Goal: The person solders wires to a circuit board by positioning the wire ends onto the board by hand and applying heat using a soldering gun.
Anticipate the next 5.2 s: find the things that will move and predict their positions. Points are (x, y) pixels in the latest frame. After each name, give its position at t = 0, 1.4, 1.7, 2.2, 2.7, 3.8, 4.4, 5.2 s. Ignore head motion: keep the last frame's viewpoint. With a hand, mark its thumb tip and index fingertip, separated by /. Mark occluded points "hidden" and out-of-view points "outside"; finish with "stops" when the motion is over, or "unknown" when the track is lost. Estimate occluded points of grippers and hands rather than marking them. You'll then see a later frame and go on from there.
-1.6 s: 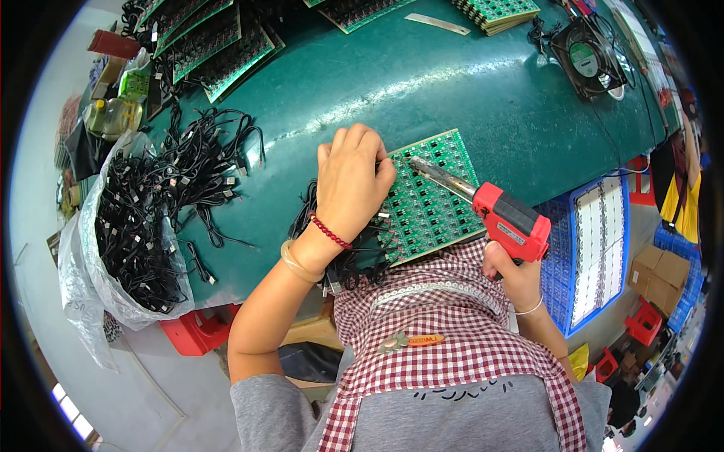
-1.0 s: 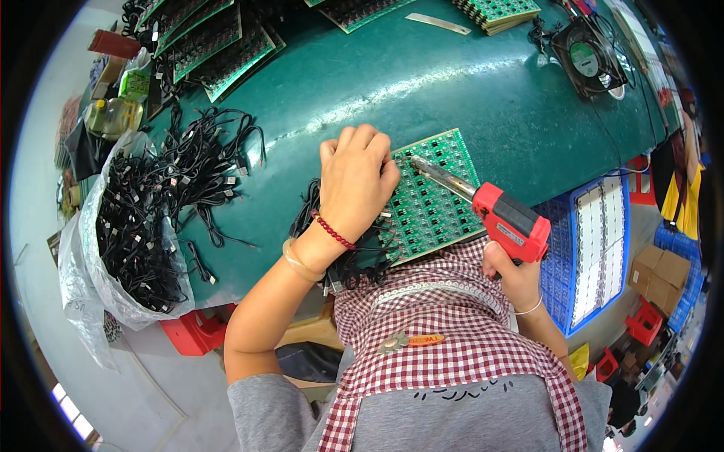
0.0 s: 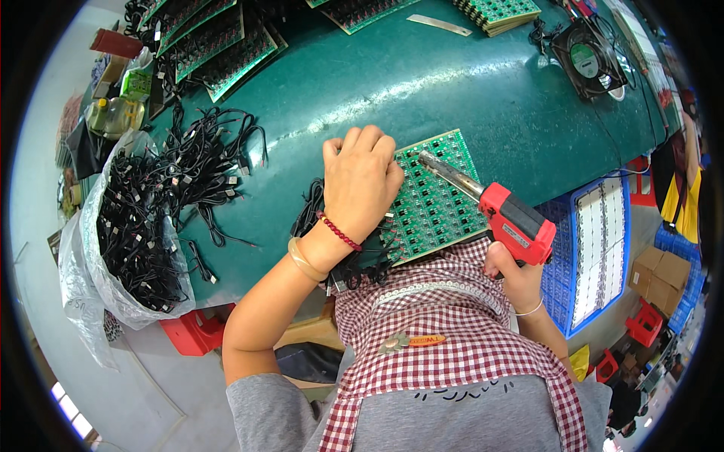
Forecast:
red soldering gun: (512, 219) (526, 198) (555, 197) (553, 204) (446, 182) (444, 182) (438, 181) (501, 200)
black USB cable: (376, 232) (326, 223) (326, 223) hidden hidden hidden hidden hidden
black USB cable: hidden hidden (249, 116) (302, 206) (392, 249) (389, 242) (394, 248) (350, 239)
left hand: (387, 163)/(384, 164) (269, 143)/(273, 131) (267, 149)/(265, 141) (300, 151)/(297, 155) (384, 244)/(379, 247) (379, 250)/(372, 248) (386, 251)/(377, 252) (343, 175)/(339, 173)
right hand: (494, 243)/(490, 244) (502, 220)/(495, 192) (529, 216)/(520, 186) (510, 234)/(512, 196) (403, 243)/(405, 227) (407, 242)/(412, 222) (404, 242)/(406, 225) (477, 235)/(479, 234)

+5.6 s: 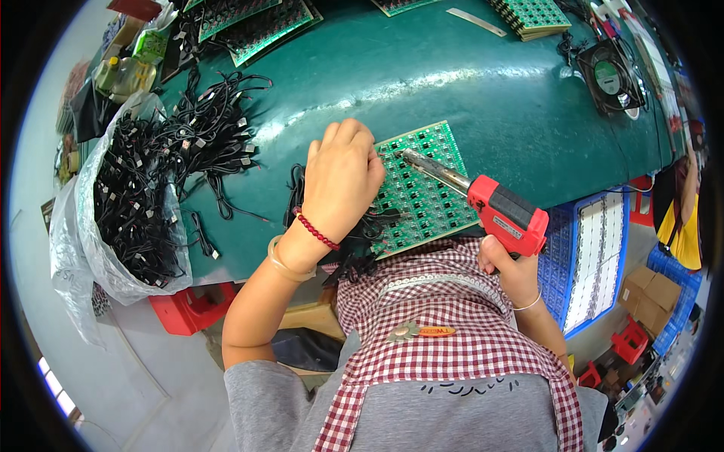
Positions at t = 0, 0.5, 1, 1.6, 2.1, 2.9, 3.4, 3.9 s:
red soldering gun: (503, 210) (496, 212) (497, 212) (504, 215) (504, 220) stops
right hand: (486, 237)/(482, 237) (475, 241)/(479, 232) (470, 246)/(476, 230) (481, 242)/(481, 244) (483, 247)/(482, 233) (477, 249)/(477, 251) (478, 248)/(476, 255) (479, 249)/(477, 246)

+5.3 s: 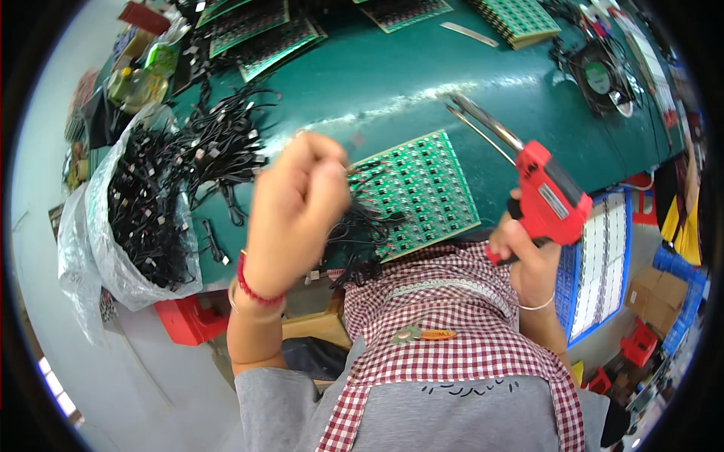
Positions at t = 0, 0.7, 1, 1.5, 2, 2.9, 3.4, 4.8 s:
red soldering gun: (549, 190) (493, 173) (454, 193) (478, 191) (501, 182) (497, 227) (502, 229) (501, 234)
black USB cable: (351, 149) (436, 238) (430, 229) (430, 244) (383, 247) stops
left hand: (333, 159)/(336, 171) (426, 240)/(424, 236) (419, 230)/(414, 227) (423, 252)/(418, 243) (382, 182)/(381, 181) (374, 177)/(373, 176) (375, 177)/(374, 178) (380, 178)/(379, 175)
right hand: (507, 224)/(512, 194) (453, 231)/(453, 218) (436, 238)/(455, 183) (441, 251)/(443, 230) (465, 224)/(466, 214) (481, 253)/(481, 255) (482, 253)/(482, 255) (483, 257)/(482, 268)

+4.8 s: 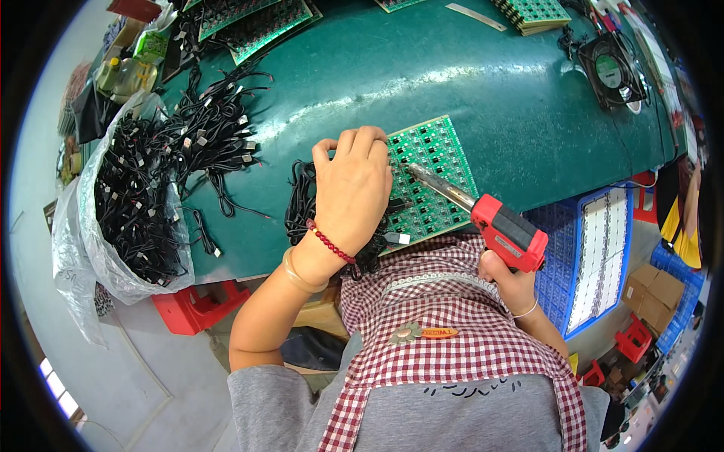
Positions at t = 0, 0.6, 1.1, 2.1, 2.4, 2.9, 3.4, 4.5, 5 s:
red soldering gun: (506, 228) (510, 227) (527, 220) (565, 210) (560, 192) (495, 172) (488, 175) (484, 169) (473, 167)
black USB cable: hidden hidden hidden (248, 68) (383, 167) (438, 227) (435, 223) (437, 220) (432, 217)
left hand: (380, 165)/(380, 162) (381, 166)/(381, 159) (379, 162)/(377, 150) (262, 94)/(263, 87) (368, 169)/(364, 162) (432, 227)/(425, 223) (423, 226)/(420, 222) (421, 226)/(421, 220) (418, 221)/(418, 219)
right hand: (486, 251)/(485, 263) (486, 253)/(485, 242) (500, 246)/(499, 224) (536, 231)/(535, 207) (511, 223)/(521, 186) (451, 229)/(454, 217) (446, 226)/(451, 215) (447, 221)/(453, 201) (436, 226)/(442, 204)

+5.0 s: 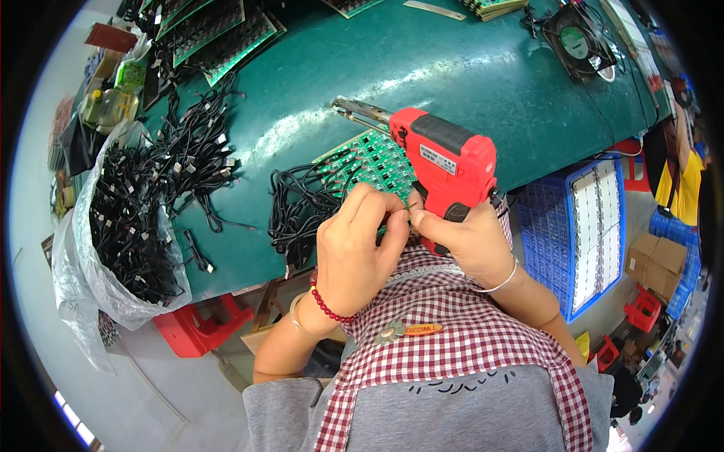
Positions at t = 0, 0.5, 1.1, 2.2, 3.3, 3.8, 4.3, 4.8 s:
red soldering gun: (442, 155) (510, 160) (493, 211) (486, 217) (501, 221) (491, 222) (500, 218) (497, 221)
black USB cable: (407, 209) (393, 209) (378, 209) hidden (379, 209) stops
left hand: (395, 215)/(393, 212) (368, 180)/(368, 178) (356, 176)/(354, 167) unknown
right hand: (413, 217)/(416, 195) (481, 196)/(479, 189) (478, 237)/(477, 236) (468, 248)/(470, 237) (480, 248)/(480, 239) (471, 249)/(474, 250) (481, 245)/(482, 249) (475, 248)/(476, 249)

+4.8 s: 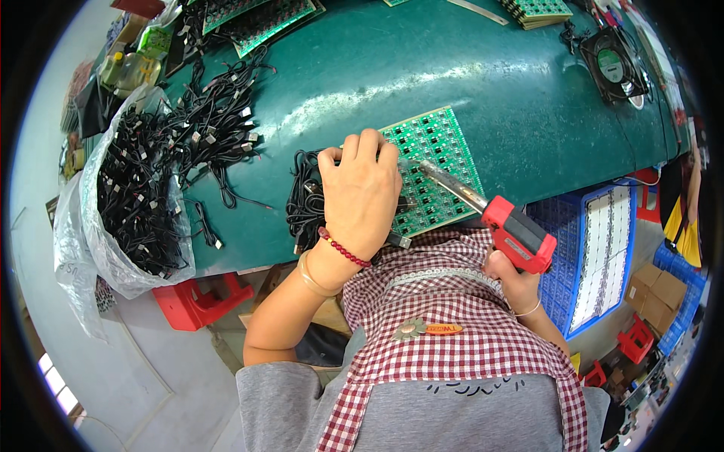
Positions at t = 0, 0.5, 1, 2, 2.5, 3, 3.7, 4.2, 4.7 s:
red soldering gun: (516, 231) (530, 224) (554, 223) (567, 208) (574, 206) (582, 204) (517, 188) (467, 181) (493, 168)
black USB cable: (403, 202) (403, 201) (370, 195) hidden hidden hidden hidden hidden hidden
black USB cable: hidden hidden (232, 76) (302, 115) (335, 153) (299, 140) (449, 240) (438, 232) (446, 227)
right hand: (491, 254)/(492, 256) (501, 250)/(501, 229) (526, 243)/(523, 220) (535, 229)/(531, 202) unknown

